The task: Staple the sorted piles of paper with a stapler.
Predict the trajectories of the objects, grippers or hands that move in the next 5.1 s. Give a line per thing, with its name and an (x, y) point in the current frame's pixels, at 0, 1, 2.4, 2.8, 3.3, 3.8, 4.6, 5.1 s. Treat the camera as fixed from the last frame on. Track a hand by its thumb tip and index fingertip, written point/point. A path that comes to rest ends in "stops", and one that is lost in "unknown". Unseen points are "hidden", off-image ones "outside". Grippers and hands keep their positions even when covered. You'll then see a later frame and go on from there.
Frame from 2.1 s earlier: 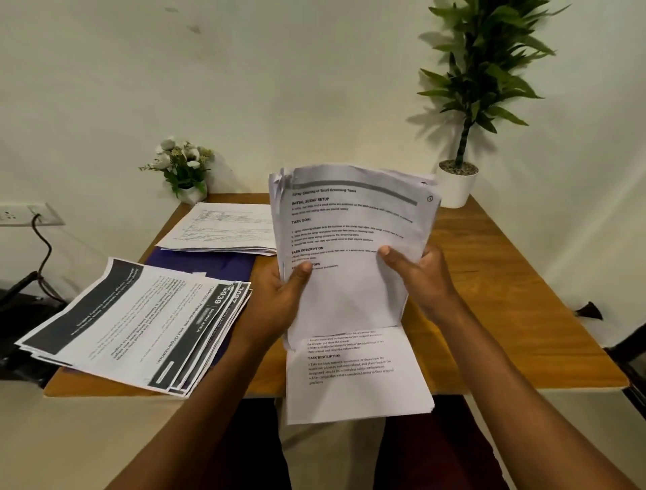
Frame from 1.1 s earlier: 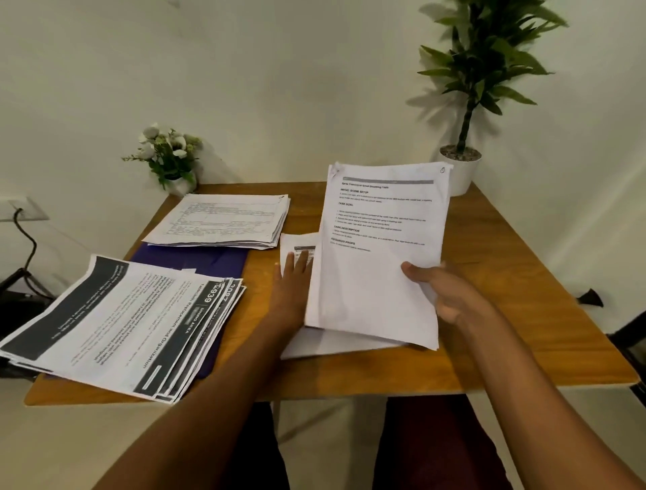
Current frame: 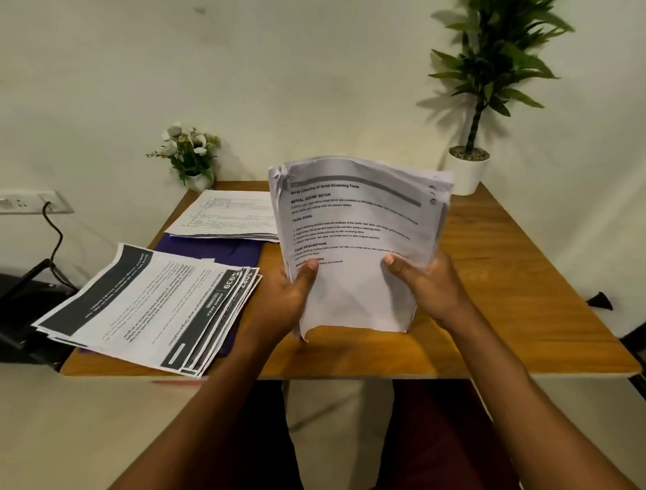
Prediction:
white printed paper stack with grey header stripe: (357, 248) (351, 245) (342, 264) (351, 234) (350, 229) (351, 254) (339, 244) (349, 270)
left hand: (316, 261)/(315, 252) (270, 256)/(267, 241) (285, 281)/(283, 276) (324, 290)/(323, 293) (314, 244)/(311, 237) (322, 281)/(304, 263) (285, 267)/(275, 258) (276, 265)/(270, 262)
right hand: (384, 255)/(387, 241) (404, 264)/(411, 236) (414, 274)/(412, 262) (360, 267)/(365, 258) (379, 247)/(378, 240) (376, 282)/(378, 272) (385, 273)/(391, 250) (405, 274)/(409, 258)

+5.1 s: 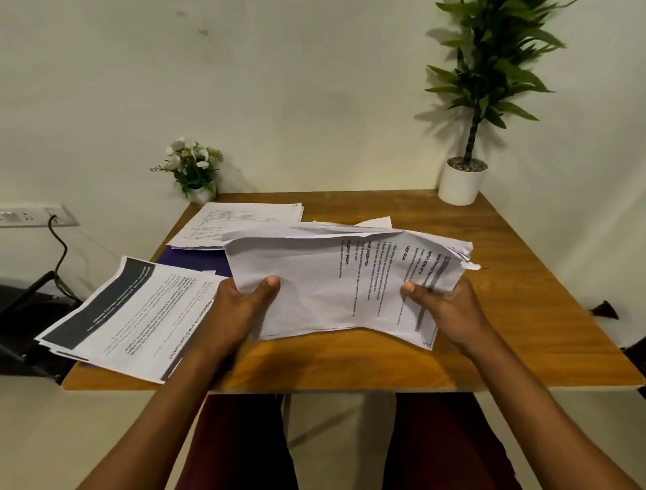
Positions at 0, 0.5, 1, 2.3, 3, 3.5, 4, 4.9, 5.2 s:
white printed paper stack with grey header stripe: (348, 283) (346, 294) (338, 262) (352, 282) (355, 338) stops
small silver and blue stapler: (434, 282) (434, 282) (434, 282) (434, 282) (414, 270) (378, 244) (325, 256) (318, 266) (317, 266)
left hand: (276, 278)/(269, 276) (289, 310)/(271, 316) (301, 306)/(291, 296) (307, 294)/(312, 289) (298, 283)/(300, 289) (298, 285)/(301, 289) (300, 284)/(304, 286) (299, 284)/(304, 287) (299, 284)/(301, 291)
right hand: (404, 287)/(408, 270) (397, 309)/(398, 293) (380, 298)/(387, 277) (379, 293)/(378, 276) (403, 273)/(427, 265) (370, 254)/(371, 233) (324, 264)/(312, 244) (314, 268)/(315, 263) (314, 267)/(312, 260)

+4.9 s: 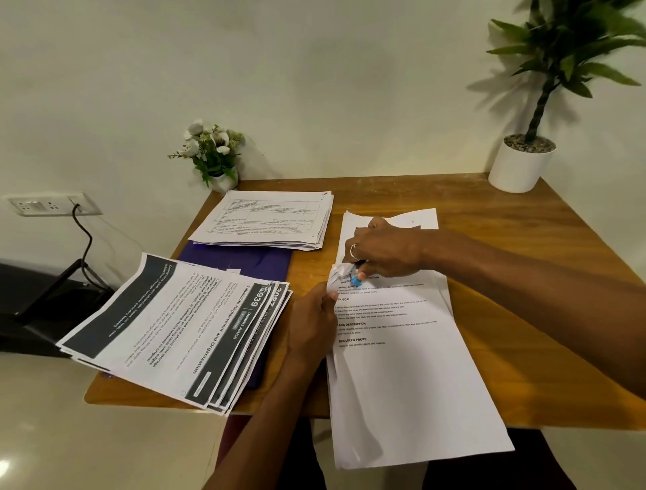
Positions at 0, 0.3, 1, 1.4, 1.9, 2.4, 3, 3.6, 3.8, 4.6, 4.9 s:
white printed paper stack with grey header stripe: (404, 352) (403, 351) (396, 349) (383, 336) (402, 273) (399, 272) (388, 270) stops
printed paper stack with black bands: (177, 329) (177, 329) (177, 329) (177, 329) (177, 329) (177, 329) (177, 329) (177, 329) (170, 336) (168, 328) (203, 318)
small silver and blue stapler: (357, 271) (355, 270) (497, 266) (514, 276) stops
left hand: (333, 289)/(339, 292) (333, 289)/(336, 297) (328, 289)/(329, 275) (313, 283)/(317, 266) (315, 284)/(312, 273) (348, 285)/(322, 273) (343, 290)/(333, 278) (223, 323)/(243, 269) (225, 325)/(244, 273) (219, 293)/(221, 284) (227, 229)/(221, 238)
right hand: (350, 271)/(351, 264) (351, 270)/(348, 260) (497, 271)/(511, 260) (419, 298)/(422, 287) (449, 264)/(446, 254) (445, 267)/(464, 242) (406, 274)/(407, 254) (362, 314)/(353, 305) (363, 316)/(354, 308) (364, 315)/(356, 309) (351, 315)/(352, 291)

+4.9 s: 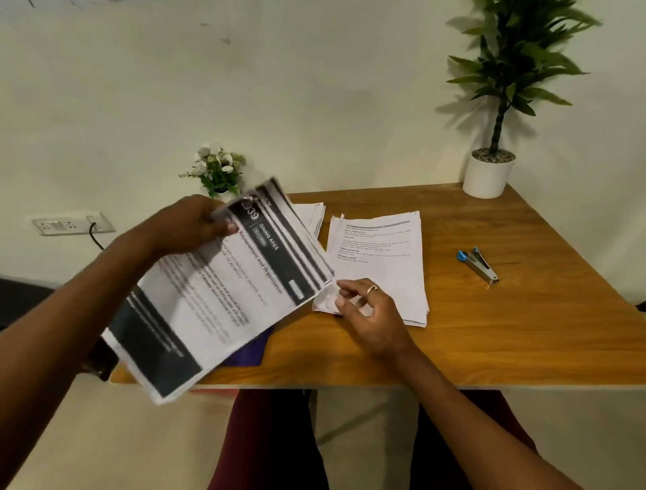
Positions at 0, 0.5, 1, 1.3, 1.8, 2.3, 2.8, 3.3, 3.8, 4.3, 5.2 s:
printed paper stack with black bands: (217, 291) (355, 237) (358, 251) (358, 248) (353, 244) (345, 236) (360, 271) (354, 287) (368, 238) (360, 250) (341, 245)
left hand: (234, 228)/(229, 235) (296, 199)/(309, 197) (325, 267)/(324, 262) (329, 283)/(318, 271) (328, 286)/(312, 275) (319, 282)/(317, 274) (297, 272)/(296, 264) (306, 303)/(304, 300) (345, 299)/(340, 293) (326, 267)/(326, 261) (324, 290)/(315, 278)
right hand: (337, 296)/(338, 278) (389, 227)/(391, 218) (390, 264)/(391, 255) (391, 276)/(392, 272) (392, 284)/(391, 273) (393, 275)/(402, 261) (424, 273)/(443, 261) (410, 306)/(419, 297) (369, 280)/(381, 257) (385, 272)/(390, 263) (390, 300)/(394, 292)

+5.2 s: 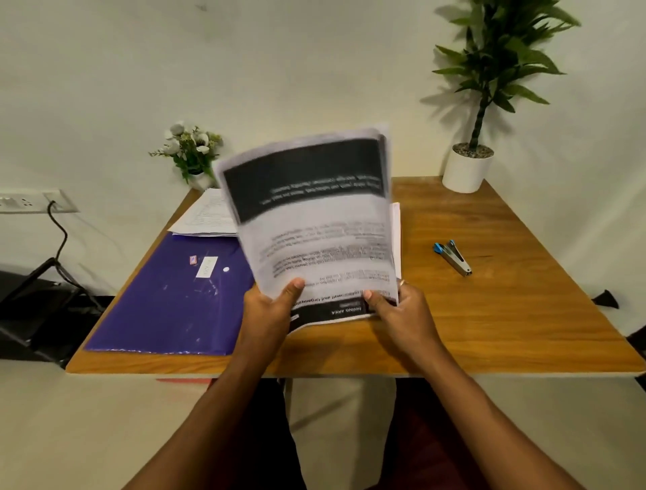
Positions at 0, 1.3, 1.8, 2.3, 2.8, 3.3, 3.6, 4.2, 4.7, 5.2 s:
printed paper stack with black bands: (318, 232) (331, 281) (315, 246) (363, 241) (347, 252) (348, 285) (346, 313) (349, 324) stops
small silver and blue stapler: (453, 258) (453, 258) (453, 258) (453, 258) (453, 258) (453, 258) (453, 258) (435, 252) (352, 241) (338, 248)
left hand: (300, 278)/(291, 267) (271, 291)/(257, 278) (278, 289)/(274, 286) (277, 282)/(266, 261) (307, 263)/(304, 256) (304, 255)/(308, 252) (307, 264)/(312, 268) (308, 273)/(310, 283) (312, 275)/(313, 286) (313, 274)/(315, 287)
right hand: (366, 290)/(370, 282) (386, 293)/(392, 284) (377, 284)/(379, 272) (380, 265)/(387, 244) (376, 263)/(383, 251) (373, 282)/(370, 267) (372, 292)/(378, 290) (433, 254)/(446, 252) (349, 250)/(340, 229) (334, 267)/(322, 243)

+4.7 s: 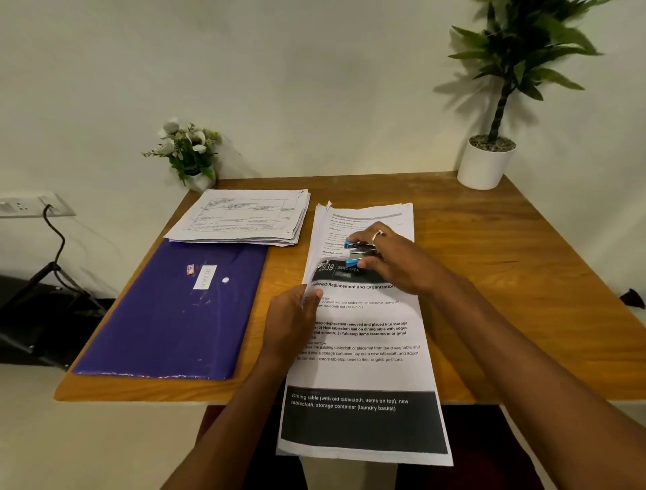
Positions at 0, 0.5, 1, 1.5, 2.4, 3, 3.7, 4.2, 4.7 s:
printed paper stack with black bands: (363, 347) (363, 348) (364, 346) (364, 346) (360, 340) (367, 290) (361, 256) (367, 254) (367, 254)
small silver and blue stapler: (363, 255) (348, 262) (331, 268) (348, 265) (464, 274) stops
left hand: (318, 288)/(319, 299) (320, 287)/(322, 301) (318, 286)/(318, 305) (318, 287)/(320, 300) (312, 287)/(311, 278) (294, 278)/(285, 261) (302, 281)/(303, 271) (285, 281)/(291, 283) (287, 279)/(292, 282)
right hand: (358, 259)/(348, 236) (342, 279)/(329, 252) (326, 280)/(322, 258) (340, 281)/(326, 250) (407, 269)/(411, 258) (403, 281)/(401, 269) (396, 260)/(413, 229) (295, 225)/(304, 222) (286, 228)/(295, 220)

